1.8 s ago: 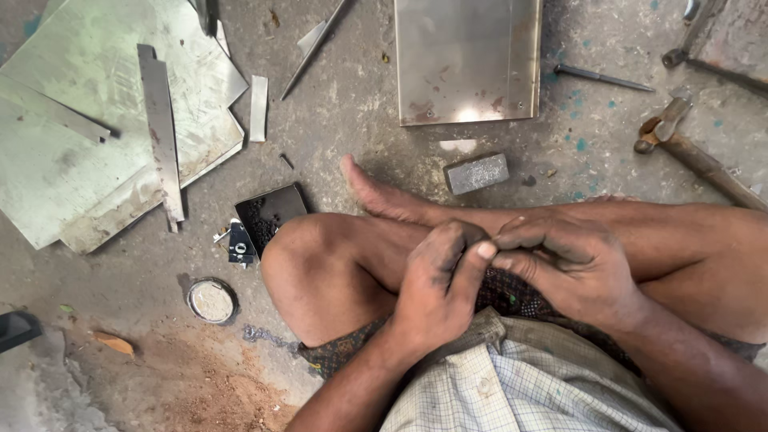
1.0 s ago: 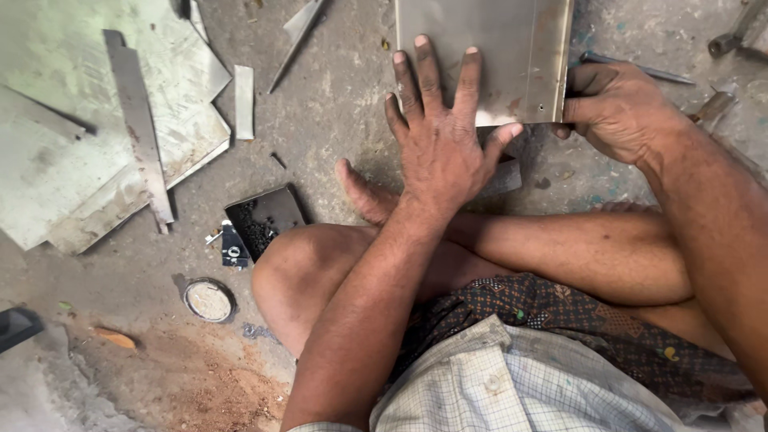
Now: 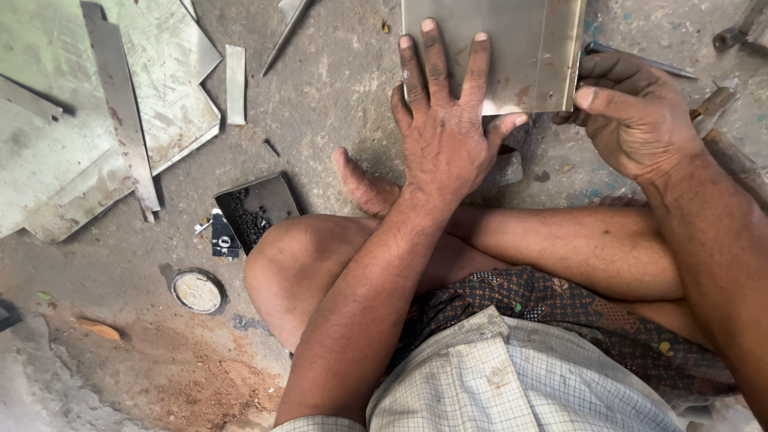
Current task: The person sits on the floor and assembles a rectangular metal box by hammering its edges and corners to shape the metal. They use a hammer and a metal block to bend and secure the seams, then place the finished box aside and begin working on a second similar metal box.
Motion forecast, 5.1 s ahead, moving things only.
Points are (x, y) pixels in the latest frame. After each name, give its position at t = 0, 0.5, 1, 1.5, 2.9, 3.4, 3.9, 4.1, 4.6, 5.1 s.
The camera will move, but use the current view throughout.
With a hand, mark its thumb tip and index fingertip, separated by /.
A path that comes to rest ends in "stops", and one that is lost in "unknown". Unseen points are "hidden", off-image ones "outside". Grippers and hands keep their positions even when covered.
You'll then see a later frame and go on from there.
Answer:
rectangular sheet metal box: (498, 50) (495, 59) (497, 59) (481, 69) (487, 2) outside outside outside outside outside
grey metal block: (508, 168) (508, 168) (508, 168) (508, 168) (652, 85) (580, 51) hidden hidden hidden hidden
left hand: (528, 117)/(480, 40) (527, 115)/(478, 37) (486, 74)/(445, 21) (420, 48)/(419, 47) (407, 46)/(397, 37) (397, 31)/(393, 31) (397, 27)/(390, 34) (393, 29)/(378, 30) (530, 88)/outside (519, 94)/outside
right hand: (584, 95)/(575, 73) (574, 91)/(564, 64) (564, 78)/(562, 45) (574, 79)/(569, 51) (641, 126)/(665, 76) (559, 94)/(558, 37) (547, 48)/(564, 4) (529, 42)/(530, 12) (527, 34)/(513, 18) (538, 12)/(507, 13)

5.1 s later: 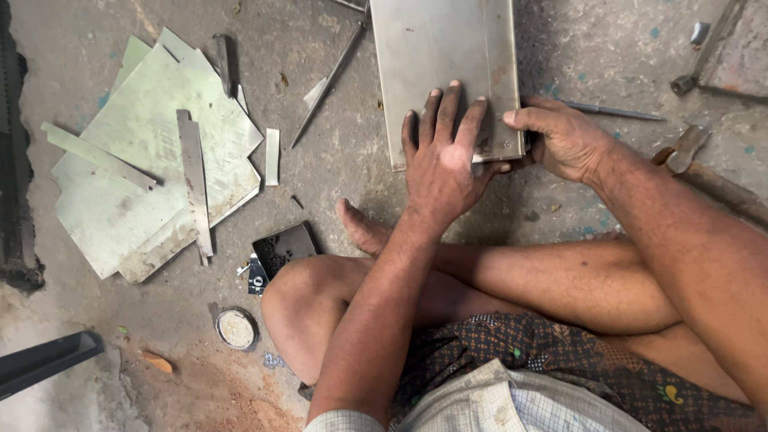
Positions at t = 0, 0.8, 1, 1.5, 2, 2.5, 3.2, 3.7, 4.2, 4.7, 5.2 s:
rectangular sheet metal box: (446, 66) (442, 72) (443, 71) (449, 79) (449, 78) (447, 79) (440, 73) (427, 34) (432, 42) (442, 47) (450, 63)
left hand: (501, 167)/(480, 98) (511, 158)/(479, 99) (515, 159)/(481, 97) (514, 160)/(482, 99) (516, 162)/(482, 98) (519, 158)/(486, 99) (505, 151)/(482, 94) (451, 131)/(474, 86) (442, 128)/(475, 89) (465, 134)/(473, 85) (381, 52)/(419, 59)
right hand: (505, 110)/(489, 107) (503, 118)/(490, 108) (507, 115)/(494, 103) (531, 101)/(505, 111) (522, 102)/(502, 107) (517, 98)/(504, 110) (509, 94)/(495, 102) (498, 86)/(485, 98) (498, 77)/(485, 87) (514, 84)/(497, 93) (525, 88)/(506, 94)

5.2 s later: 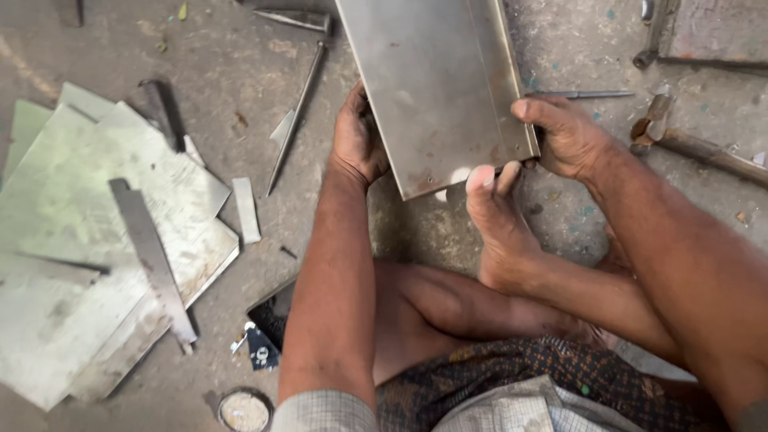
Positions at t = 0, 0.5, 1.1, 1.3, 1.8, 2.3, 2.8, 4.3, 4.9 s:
rectangular sheet metal box: (438, 84) (433, 100) (437, 99) hidden hidden hidden hidden hidden hidden
wooden-handled ball-peen hammer: (682, 143) (682, 143) (682, 143) (688, 147) (702, 156) (674, 141) (616, 137) (678, 152) (686, 104)
right hand: (521, 105)/(496, 109) (522, 109)/(493, 118) (523, 105)/(515, 94) (568, 100)/(593, 83) (692, 165)/(718, 151) (677, 194)/(706, 156) (630, 185)/(653, 141) (653, 190)/(670, 145) (673, 185)/(676, 181)

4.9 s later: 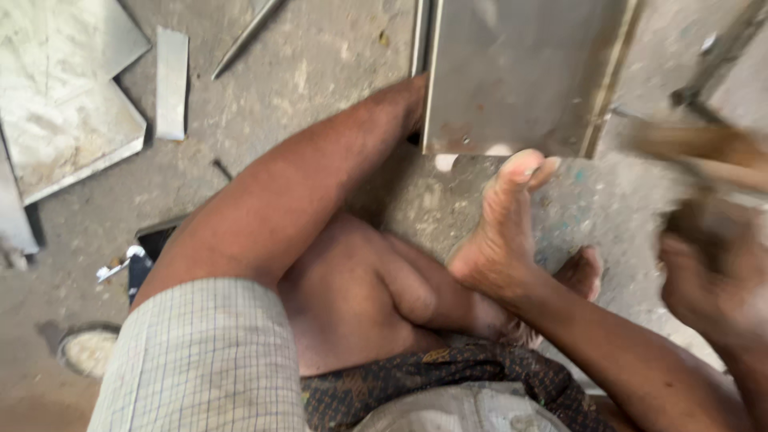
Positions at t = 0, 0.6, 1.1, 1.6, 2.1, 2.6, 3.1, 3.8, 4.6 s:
wooden-handled ball-peen hammer: (708, 162) (691, 165) (608, 197) (699, 211) (615, 150) (710, 239) (675, 168) (687, 218) (569, 165)
right hand: (669, 236)/(672, 233) (635, 234)/(643, 213) (614, 242)/(630, 215) (638, 218)/(644, 186) (635, 208)/(644, 198) (622, 236)/(666, 187) (465, 182)/(512, 144) (494, 160)/(502, 165) (611, 217)/(679, 172)

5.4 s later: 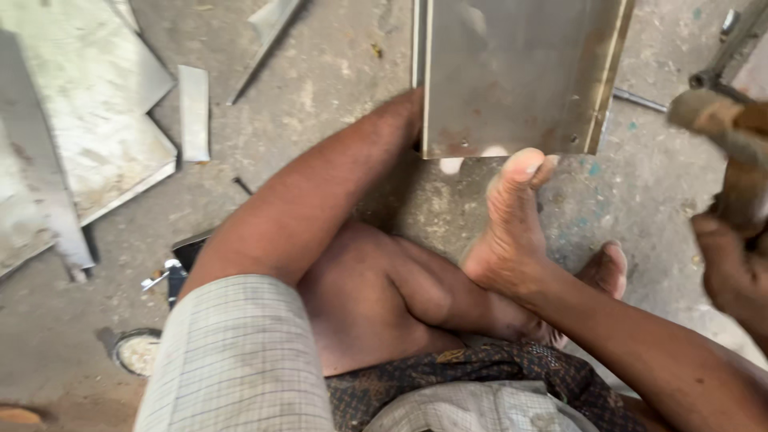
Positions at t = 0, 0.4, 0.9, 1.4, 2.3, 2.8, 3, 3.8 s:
rectangular sheet metal box: hidden hidden hidden (542, 80) (533, 85) (532, 94) (505, 84) (494, 86)
wooden-handled ball-peen hammer: (738, 150) (673, 159) (646, 168) stops
pointed steel punch: (634, 98) (634, 98) (634, 98) (610, 131) (575, 177) (524, 191) (528, 112) (509, 111)
right hand: (694, 224)/(708, 231) (668, 203)/(701, 202) (615, 142)/(635, 120) (597, 180)/(628, 171) (568, 178)/(599, 165) (504, 179)/(526, 164) (532, 115)/(547, 94) (518, 111)/(523, 101)

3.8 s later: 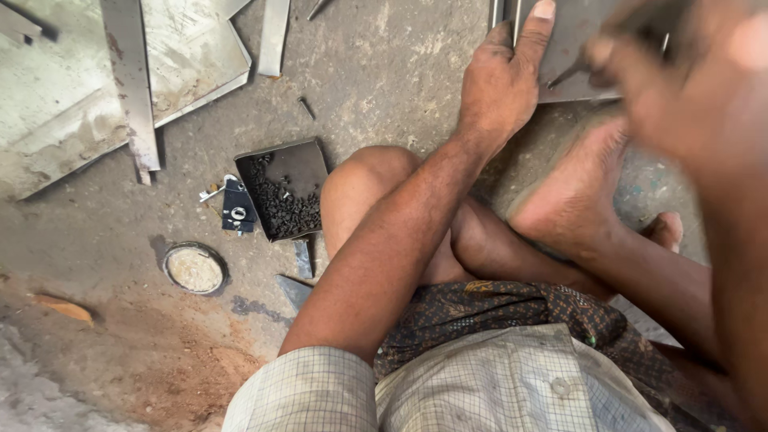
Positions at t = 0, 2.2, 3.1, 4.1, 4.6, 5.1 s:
rectangular sheet metal box: (576, 34) (559, 4) (559, 4) (660, 6) (634, 25) (642, 31)
pointed steel punch: (606, 50) hidden (681, 192) stops
left hand: (546, 14)/(544, 39) (277, 178)/(277, 178) (586, 312)/(593, 304) (531, 99)/(510, 68) (521, 91)/(505, 59) (529, 90)/(512, 55)
right hand: (608, 55)/(614, 44) (629, 158)/(643, 140) (586, 297)/(566, 282) (629, 100)/(629, 89) (530, 257)/(528, 248) (528, 257)/(525, 247)

